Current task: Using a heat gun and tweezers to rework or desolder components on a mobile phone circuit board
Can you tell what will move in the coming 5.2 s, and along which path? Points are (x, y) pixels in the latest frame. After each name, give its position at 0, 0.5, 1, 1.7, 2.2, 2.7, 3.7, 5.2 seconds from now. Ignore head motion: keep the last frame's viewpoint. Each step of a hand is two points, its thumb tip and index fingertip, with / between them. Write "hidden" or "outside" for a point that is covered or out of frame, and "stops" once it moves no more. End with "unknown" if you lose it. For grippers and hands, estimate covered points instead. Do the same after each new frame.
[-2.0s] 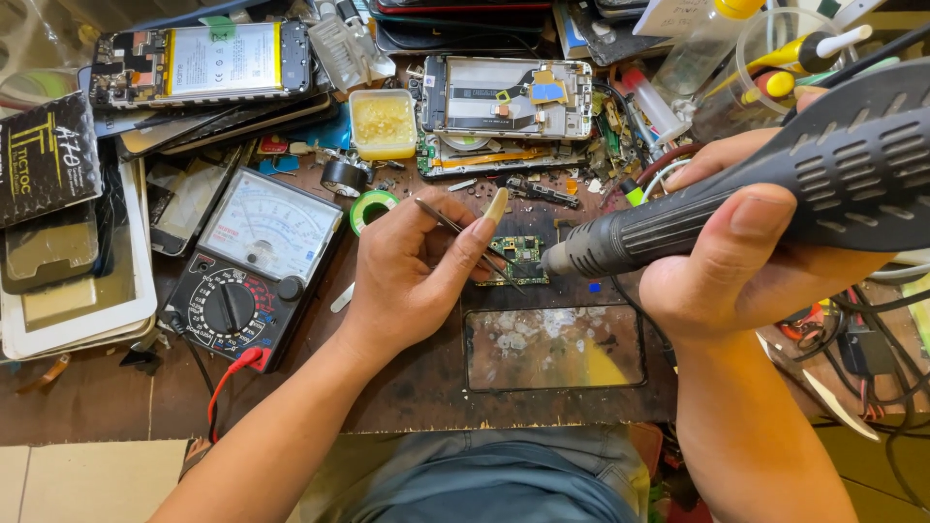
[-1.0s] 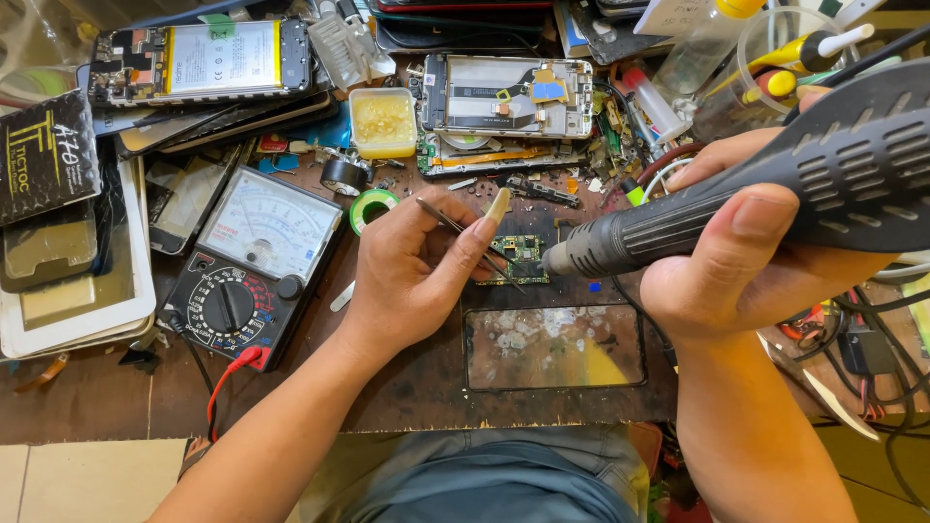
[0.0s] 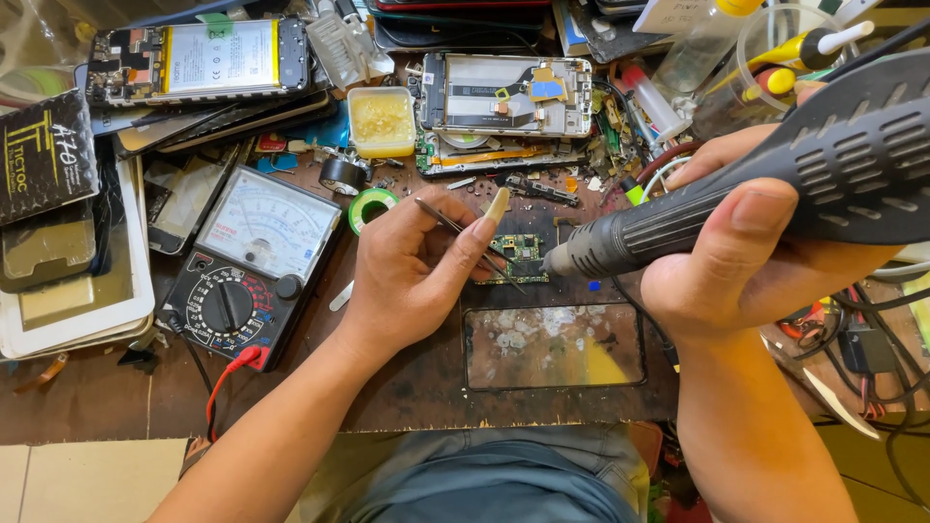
metal tweezers: (462, 232) (462, 233) (461, 233) (463, 233) (462, 233) (463, 232) (451, 227) (445, 226)
left hand: (490, 227)/(473, 237) (489, 226)/(474, 237) (491, 226)/(473, 236) (491, 226)/(474, 237) (491, 226)/(474, 237) (490, 226)/(475, 236) (478, 215)/(461, 227) (455, 201)/(445, 218)
right hand: (761, 191)/(878, 125) (763, 190)/(876, 124) (767, 193)/(885, 123) (759, 196)/(887, 126) (754, 196)/(883, 127) (765, 187)/(883, 129) (747, 194)/(893, 133) (738, 202)/(862, 122)

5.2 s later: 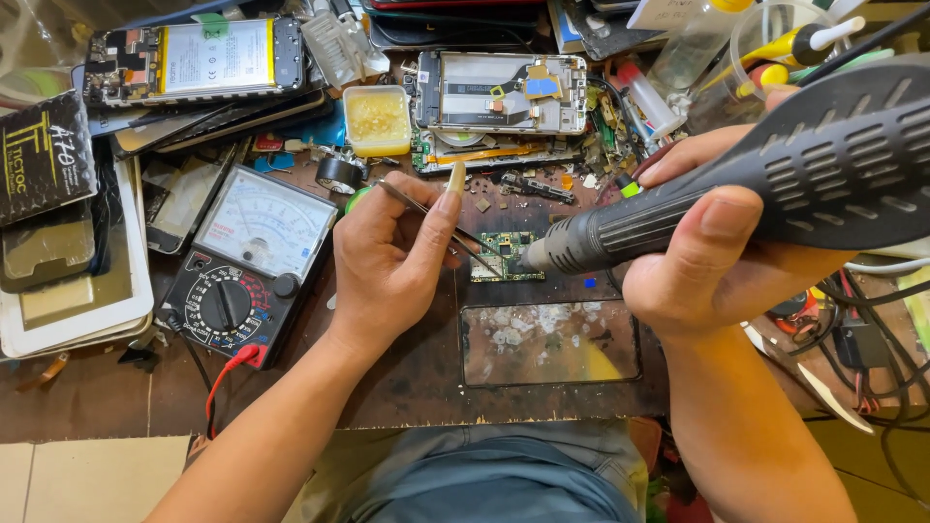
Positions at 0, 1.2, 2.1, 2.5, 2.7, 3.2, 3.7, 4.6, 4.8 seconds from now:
right hand: (728, 199)/(850, 119) (730, 196)/(856, 125) (738, 192)/(891, 135) (734, 190)/(881, 129) (734, 191)/(881, 135) (731, 191)/(870, 132) (725, 193)/(849, 131) (727, 192)/(853, 125) (734, 193)/(882, 132)

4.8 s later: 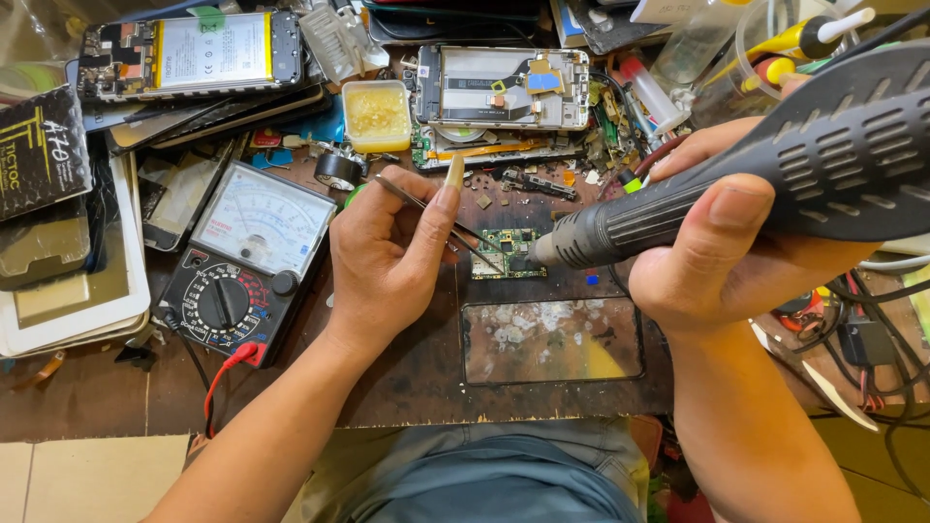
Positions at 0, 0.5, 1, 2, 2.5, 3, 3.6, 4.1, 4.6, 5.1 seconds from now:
black heat gun: (738, 186) (727, 188) (724, 190) (705, 205) (720, 192) (723, 191) (725, 189) stops
right hand: (741, 188)/(894, 125) (725, 191)/(854, 108) (715, 189)/(848, 97) (686, 204)/(807, 110) (705, 196)/(833, 108) (711, 192)/(849, 100) (714, 196)/(853, 128) (727, 185)/(859, 108) (731, 187)/(852, 107) (731, 188)/(875, 117)

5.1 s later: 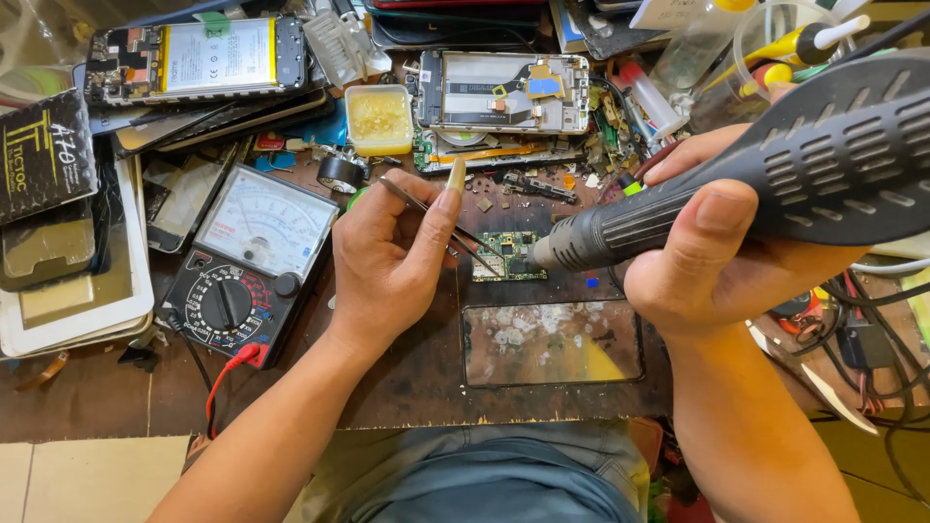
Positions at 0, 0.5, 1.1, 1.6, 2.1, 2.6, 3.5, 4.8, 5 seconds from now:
right hand: (729, 191)/(870, 122) (729, 190)/(868, 134) (715, 196)/(857, 120) (708, 197)/(824, 110) (711, 198)/(854, 126) (736, 192)/(865, 121) (722, 191)/(866, 115) (732, 190)/(860, 122) (732, 190)/(864, 126)

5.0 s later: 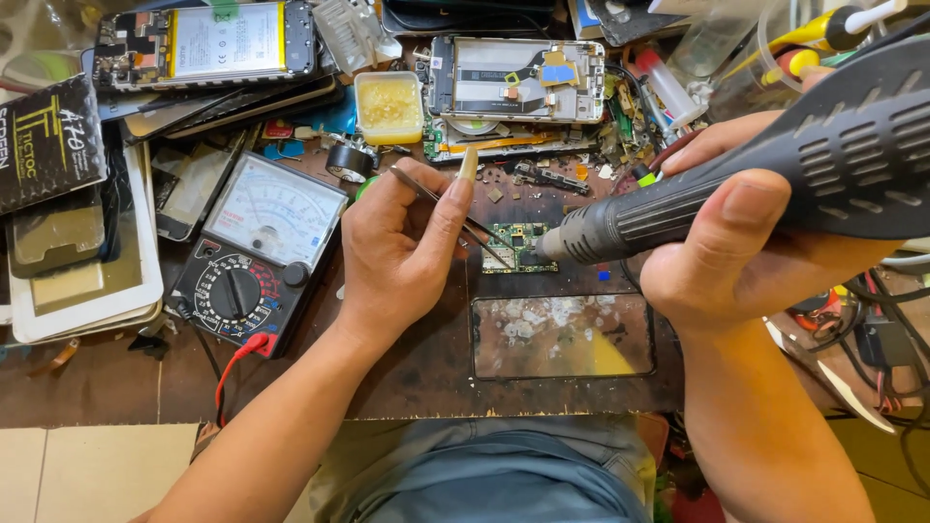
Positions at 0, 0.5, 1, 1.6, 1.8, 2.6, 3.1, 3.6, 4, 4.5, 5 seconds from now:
right hand: (755, 182)/(900, 114) (745, 180)/(880, 102) (754, 183)/(901, 114) (748, 180)/(893, 109) (757, 175)/(888, 104) (752, 181)/(893, 113) (758, 179)/(906, 115) (763, 178)/(904, 110) (763, 178)/(901, 105) (759, 179)/(898, 107) (757, 180)/(903, 115)

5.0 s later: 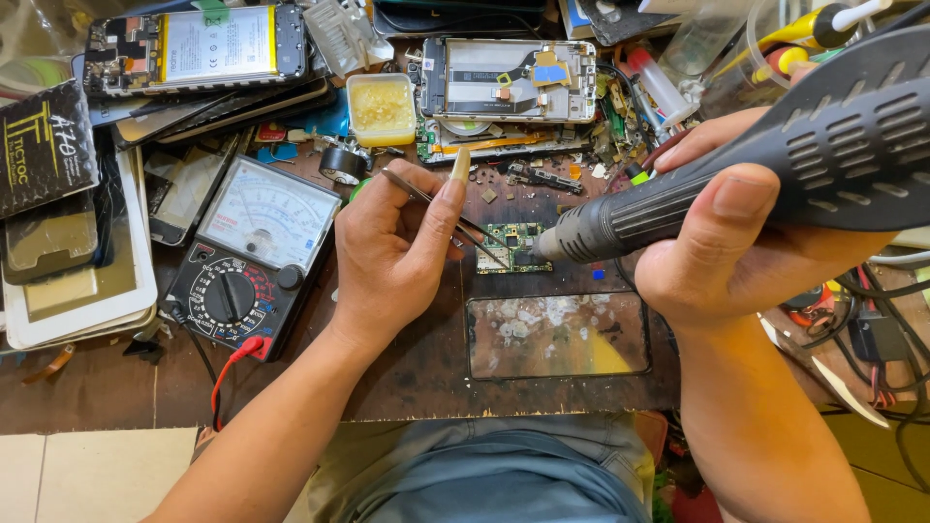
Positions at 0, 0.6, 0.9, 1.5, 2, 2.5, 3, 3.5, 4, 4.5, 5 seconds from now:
black heat gun: (744, 177) (737, 182) (750, 175) (728, 191) (730, 188) (742, 181) (730, 187) (747, 180) (732, 187) (742, 181) (744, 181)
right hand: (747, 178)/(889, 112) (738, 182)/(875, 104) (752, 177)/(900, 112) (725, 190)/(865, 105) (720, 188)/(867, 102) (744, 179)/(887, 107) (725, 189)/(834, 105) (750, 179)/(891, 114) (720, 190)/(827, 98) (743, 179)/(895, 111) (745, 182)/(882, 109)

